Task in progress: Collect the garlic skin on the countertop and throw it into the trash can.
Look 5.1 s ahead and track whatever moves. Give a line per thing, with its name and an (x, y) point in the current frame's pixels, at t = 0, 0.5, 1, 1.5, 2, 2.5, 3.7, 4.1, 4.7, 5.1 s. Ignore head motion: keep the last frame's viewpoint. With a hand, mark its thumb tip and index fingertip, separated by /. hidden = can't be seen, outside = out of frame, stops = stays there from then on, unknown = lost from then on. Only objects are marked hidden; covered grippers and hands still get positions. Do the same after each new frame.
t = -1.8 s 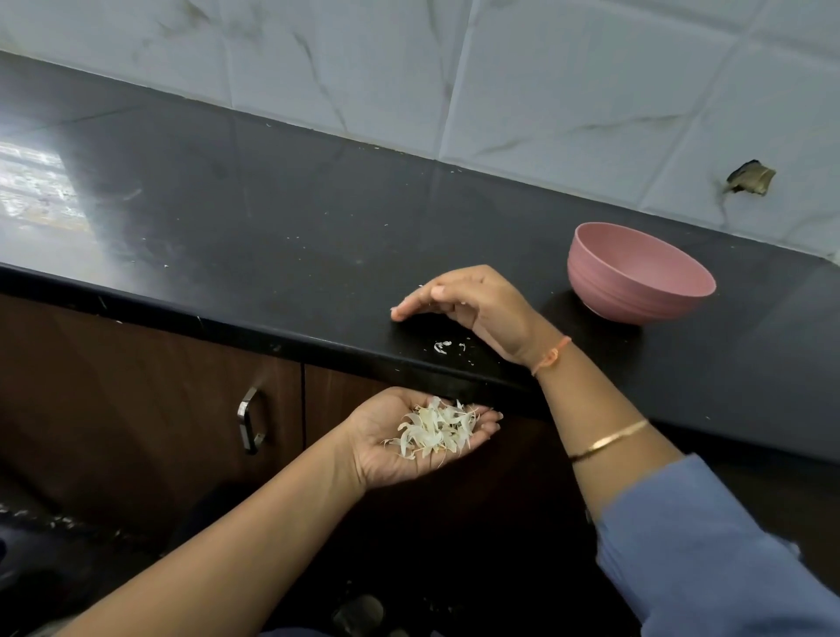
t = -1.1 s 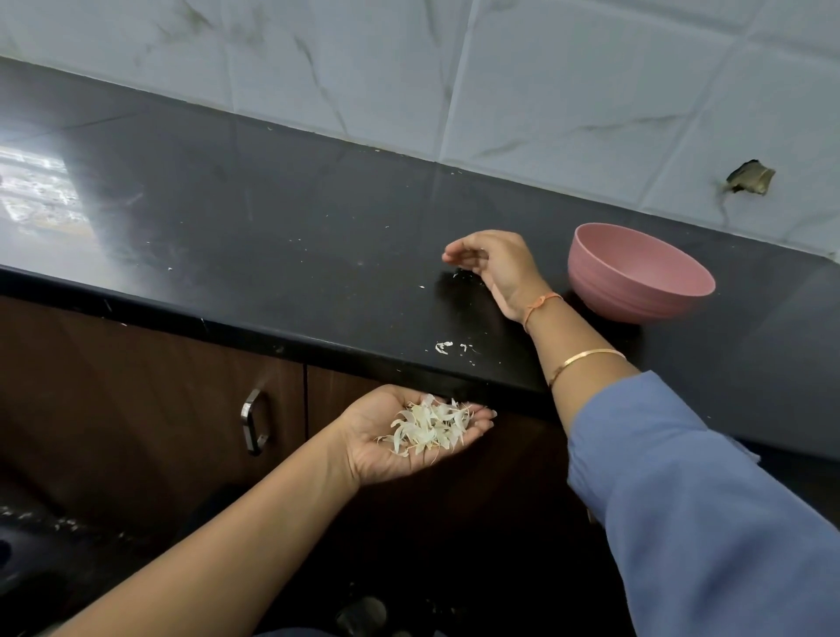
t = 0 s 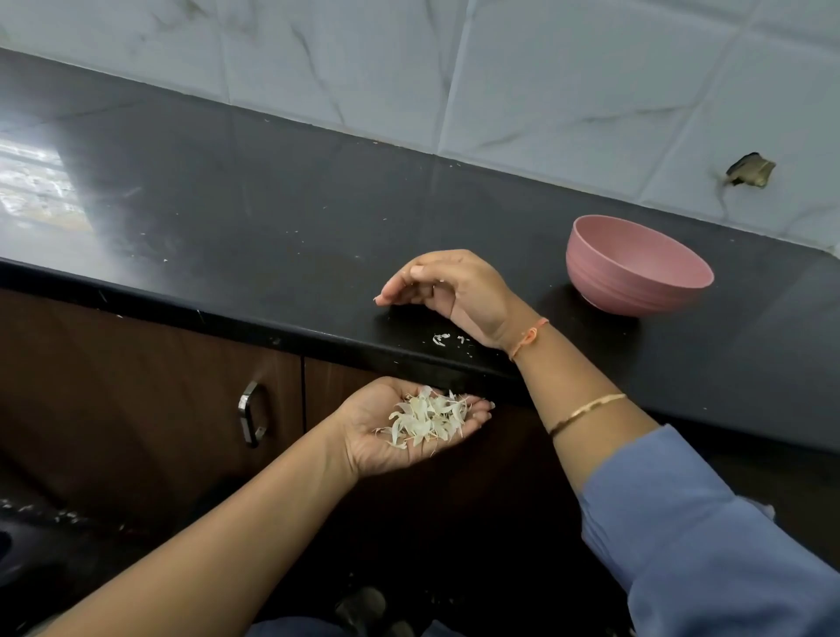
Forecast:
pile of white garlic skins: (428, 416) (428, 417) (428, 417) (428, 417) (427, 419) (428, 417) (425, 415) (414, 415) stops
left hand: (441, 402)/(480, 412) (439, 397)/(480, 411) (439, 404)/(481, 415) (441, 402)/(481, 413) (447, 396)/(488, 406) (445, 405)/(483, 415) (441, 403)/(480, 410) (431, 396)/(471, 403) (426, 396)/(466, 401) (424, 401)/(462, 406)
right hand: (412, 276)/(386, 293) (418, 298)/(387, 322) (520, 217)/(500, 200) (430, 253)/(405, 250) (399, 319)/(375, 346) (474, 252)/(447, 254) (437, 269)/(409, 272) (431, 300)/(388, 314) (440, 290)/(404, 304) (453, 317)/(420, 328)

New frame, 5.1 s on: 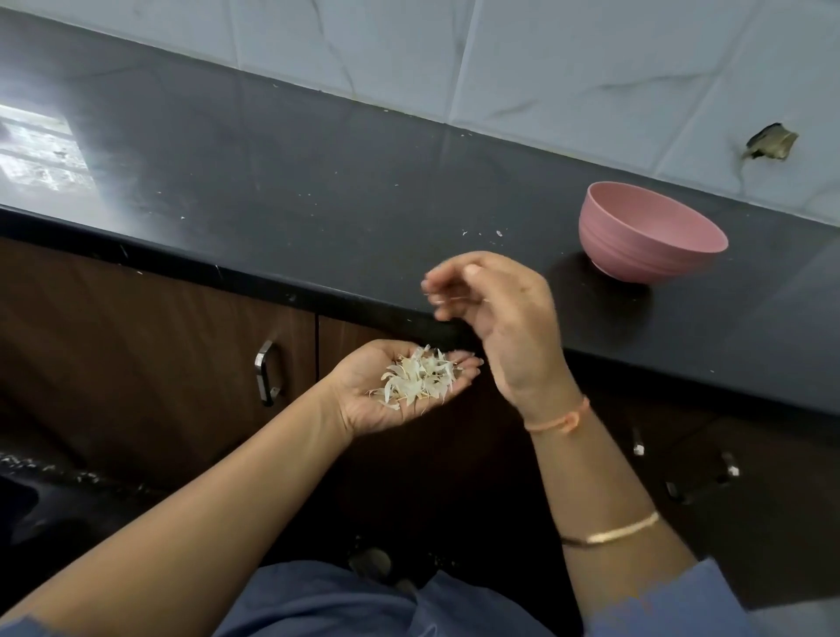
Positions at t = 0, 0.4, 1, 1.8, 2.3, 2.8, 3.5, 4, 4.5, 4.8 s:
pile of white garlic skins: (419, 376) (406, 423) (226, 431) outside hidden hidden outside hidden hidden hidden
left hand: (435, 359)/(473, 364) (411, 397)/(446, 393) (193, 400)/(221, 378) outside outside unknown
right hand: (467, 272)/(434, 280) (481, 425)/(465, 413) (259, 386)/(217, 387) outside/(13, 594) outside outside outside (41, 540)/(43, 530) (194, 324)/(191, 329) (397, 207)/(378, 207)

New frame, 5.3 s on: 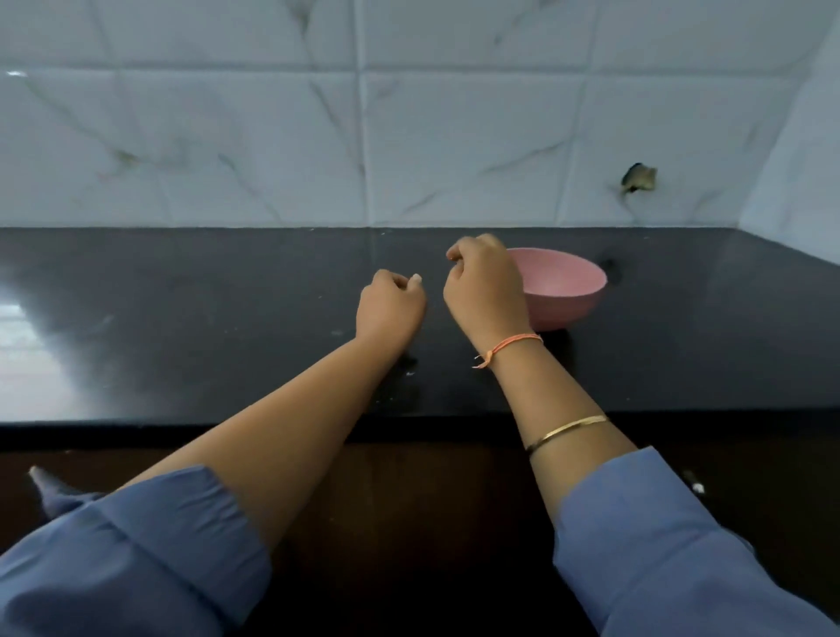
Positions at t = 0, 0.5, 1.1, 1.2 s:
pink bowl: (549, 288) (533, 286) (401, 302) (393, 304)
left hand: (412, 272)/(407, 284) (496, 285)/(499, 280) (338, 281)/(361, 284) (347, 272)/(357, 283)
right hand: (467, 258)/(453, 248) (583, 251)/(572, 248) (457, 281)/(451, 287) (447, 278)/(443, 286)

